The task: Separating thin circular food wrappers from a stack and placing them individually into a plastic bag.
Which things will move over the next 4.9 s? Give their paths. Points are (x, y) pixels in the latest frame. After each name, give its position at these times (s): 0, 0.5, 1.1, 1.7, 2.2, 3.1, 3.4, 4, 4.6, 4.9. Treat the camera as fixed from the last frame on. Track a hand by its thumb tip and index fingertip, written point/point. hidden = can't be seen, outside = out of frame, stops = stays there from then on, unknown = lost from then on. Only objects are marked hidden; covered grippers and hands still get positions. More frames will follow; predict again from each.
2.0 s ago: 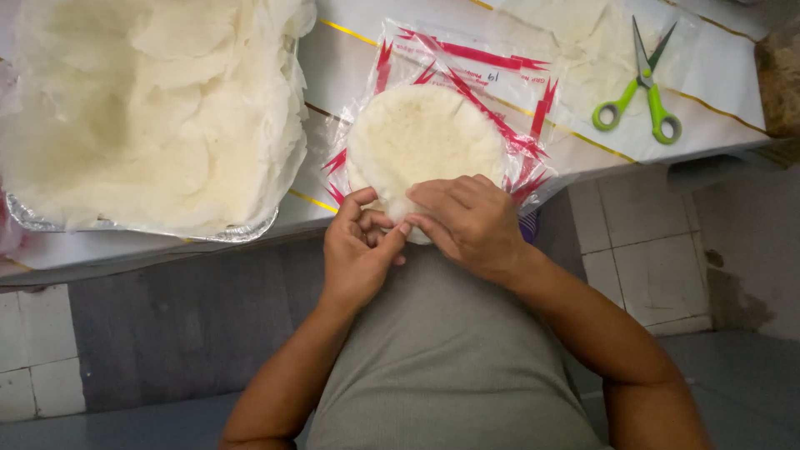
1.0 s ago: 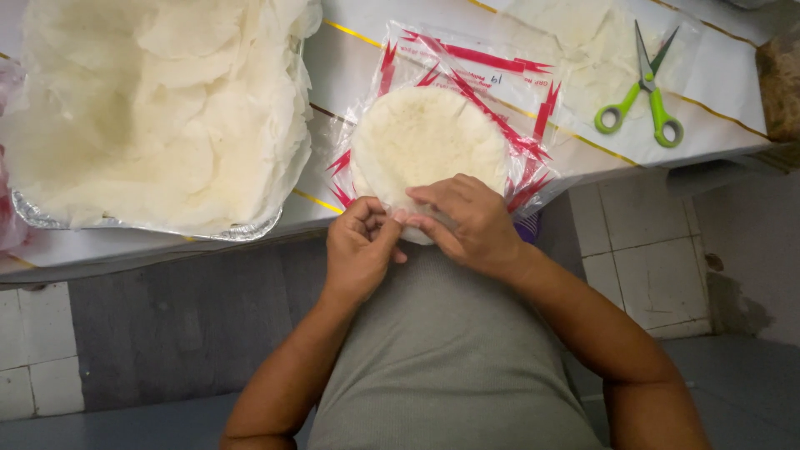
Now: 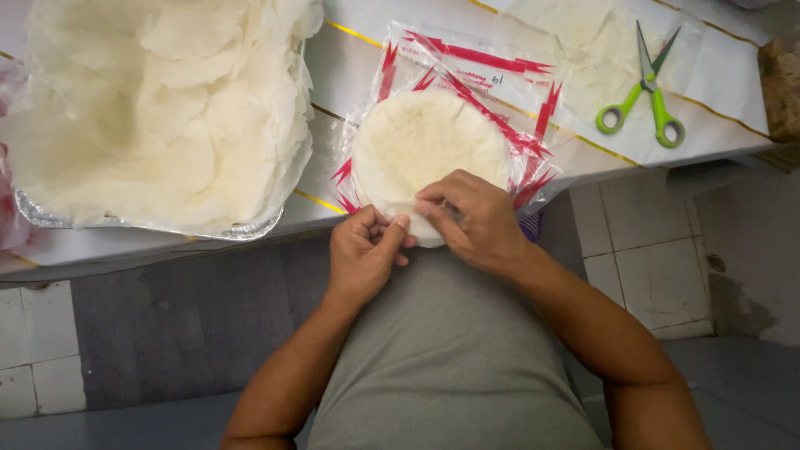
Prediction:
stack of round wrappers: (430, 166) (431, 167) (432, 169) (435, 171) (434, 174) (442, 176) (444, 177) (434, 140) stops
single thin translucent wrapper: (430, 161) (431, 162) (431, 162) (433, 164) (433, 164) (442, 170) (443, 172) (435, 137) stops
clear plastic bag with red print: (439, 161) (439, 161) (440, 164) (443, 166) (443, 169) (456, 172) (454, 171) (434, 145) stops
left hand: (404, 219)/(399, 229) (405, 220)/(401, 232) (408, 221)/(402, 234) (414, 226)/(410, 238) (416, 229)/(410, 244) (412, 192)/(414, 176) (419, 207)/(420, 195) (420, 178)/(423, 164) (446, 169)/(438, 151) (457, 173)/(447, 151)
right hand: (421, 202)/(418, 199) (420, 198)/(419, 197) (429, 187)/(426, 189) (422, 192)/(420, 191) (429, 187)/(428, 191) (501, 233)/(544, 202) (477, 238)/(487, 218) (475, 164)/(492, 133) (474, 168)/(488, 142) (474, 177)/(488, 154)

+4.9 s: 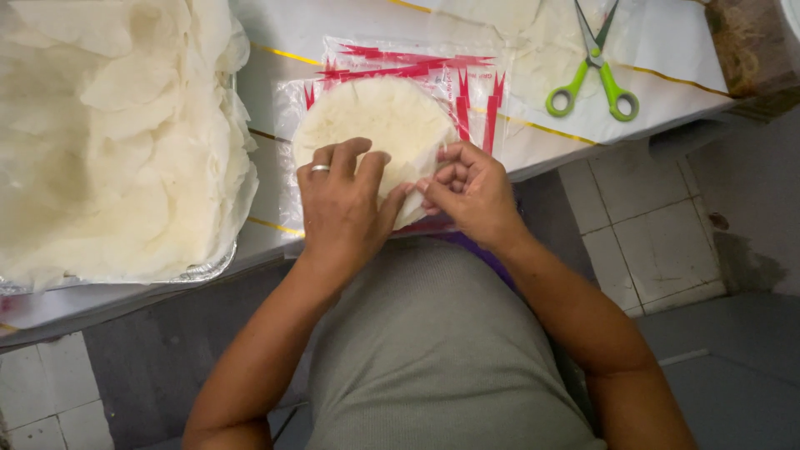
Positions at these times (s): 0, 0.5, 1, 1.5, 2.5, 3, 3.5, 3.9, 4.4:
left hand: (400, 185)/(385, 165) (406, 169)/(396, 175) (411, 164)/(398, 162) (414, 159)/(402, 169) (413, 153)/(401, 164) (404, 144)/(394, 159) (412, 151)/(396, 154) (408, 150)/(399, 155) (398, 136)/(391, 150)
right hand: (421, 185)/(433, 159) (428, 192)/(440, 172) (427, 189)/(438, 168) (435, 173)/(439, 178) (436, 156)/(441, 157) (431, 162)/(436, 173) (436, 167)/(438, 173) (424, 164)/(443, 137) (428, 171)/(450, 141)

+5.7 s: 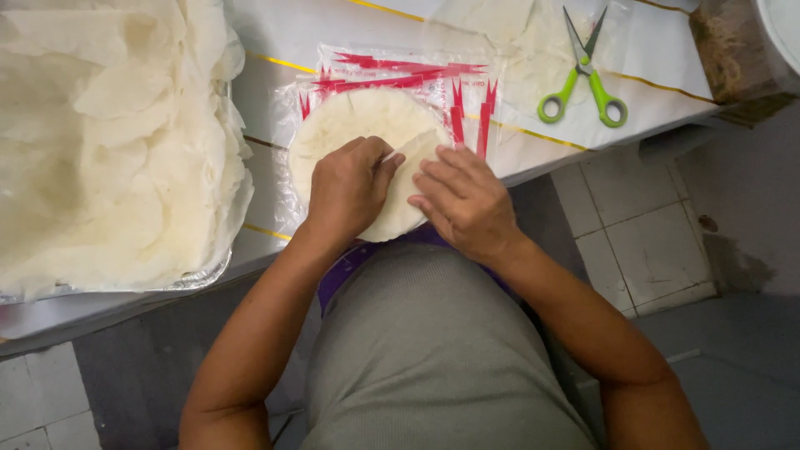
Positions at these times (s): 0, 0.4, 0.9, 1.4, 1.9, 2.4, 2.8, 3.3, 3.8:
left hand: (393, 157)/(389, 160) (387, 150)/(380, 154) (382, 146)/(378, 151) (375, 140)/(368, 148) (369, 141)/(365, 153) (370, 165)/(367, 161) (365, 157)/(362, 152) (359, 149)/(362, 145) (358, 156)/(361, 149)
right hand: (408, 198)/(412, 178) (407, 201)/(410, 183) (400, 198)/(404, 173) (403, 195)/(406, 173) (398, 195)/(403, 171) (389, 211)/(387, 195) stops

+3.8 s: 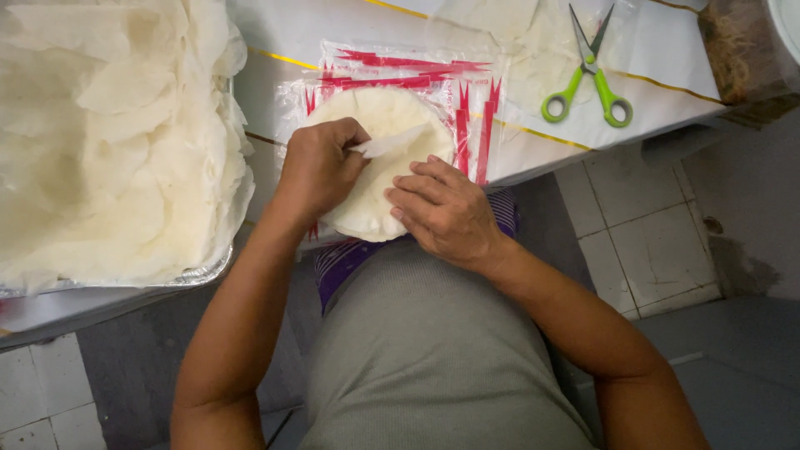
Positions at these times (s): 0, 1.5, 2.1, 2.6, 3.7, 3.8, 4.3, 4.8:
stack of round wrappers: (371, 164) (372, 164) (372, 169) (378, 179) (402, 144) stops
single thin translucent wrapper: (374, 135) (378, 143) (369, 151) (375, 163) (394, 135) stops
clear plastic bag with red print: (374, 162) (374, 162) (381, 165) (384, 173) (406, 157) stops
left hand: (361, 153)/(364, 146) (384, 161)/(381, 156) (358, 207)/(297, 170) (355, 221)/(295, 180) (343, 166)/(324, 98) (340, 164)/(321, 98) (346, 157)/(325, 99) (343, 156)/(329, 107)
right hand: (388, 212)/(389, 195) (390, 169)/(397, 114) (409, 158)/(406, 152) (415, 177)/(413, 171) (378, 174)/(365, 138) (374, 157)/(366, 150) (371, 173)/(364, 144) (379, 146)/(381, 141)

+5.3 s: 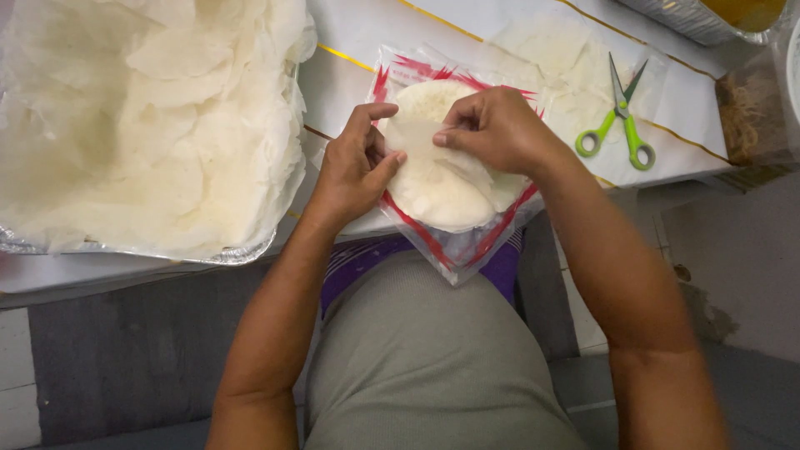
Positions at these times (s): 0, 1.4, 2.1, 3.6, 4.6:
single thin translucent wrapper: (451, 140) (451, 138) (458, 138) (463, 139) (469, 141)
left hand: (396, 155)/(393, 107) (389, 145)/(386, 105) (393, 148)/(396, 120) (393, 148)/(398, 128) (404, 135)/(395, 108)
right hand: (444, 143)/(443, 139) (443, 128)/(447, 129) (449, 112)/(463, 132) (453, 108)/(465, 123) (445, 108)/(469, 121)

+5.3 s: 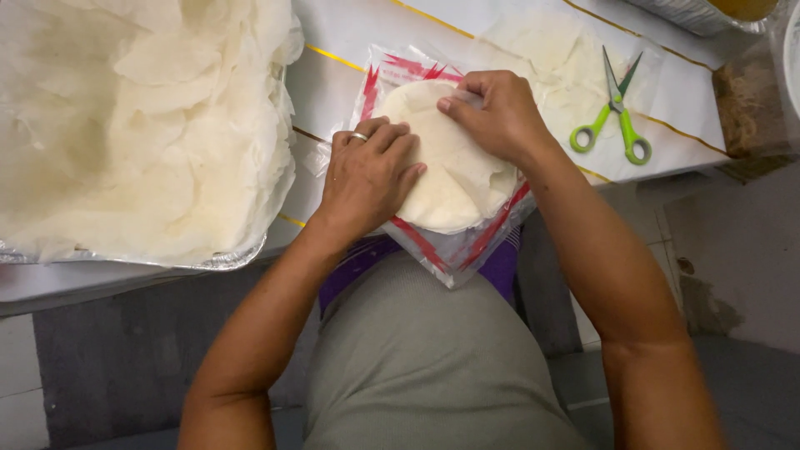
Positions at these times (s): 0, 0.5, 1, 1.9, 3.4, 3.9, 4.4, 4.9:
stack of round wrappers: (446, 156) (446, 156) (446, 155) (445, 158) (445, 157) (445, 157) (442, 170) (452, 187)
single thin translucent wrapper: (464, 140) (466, 140) (468, 140) (463, 142) (466, 136) (467, 133) (458, 140) (458, 155)
clear plastic bag with red print: (445, 169) (445, 169) (445, 169) (445, 169) (445, 169) (444, 170) (442, 174) (446, 186)
left hand: (420, 168)/(411, 146) (420, 168)/(412, 145) (419, 168)/(412, 145) (419, 170)/(410, 142) (416, 168)/(415, 141) (417, 169)/(414, 143) (430, 201)/(406, 176) (452, 241)/(429, 209)
right hand: (441, 101)/(463, 119) (450, 98)/(465, 114) (457, 95)/(468, 114) (412, 118)/(435, 108) (458, 158)/(465, 139) (469, 129)/(472, 123) (451, 119)/(481, 137) (470, 153)/(479, 154)

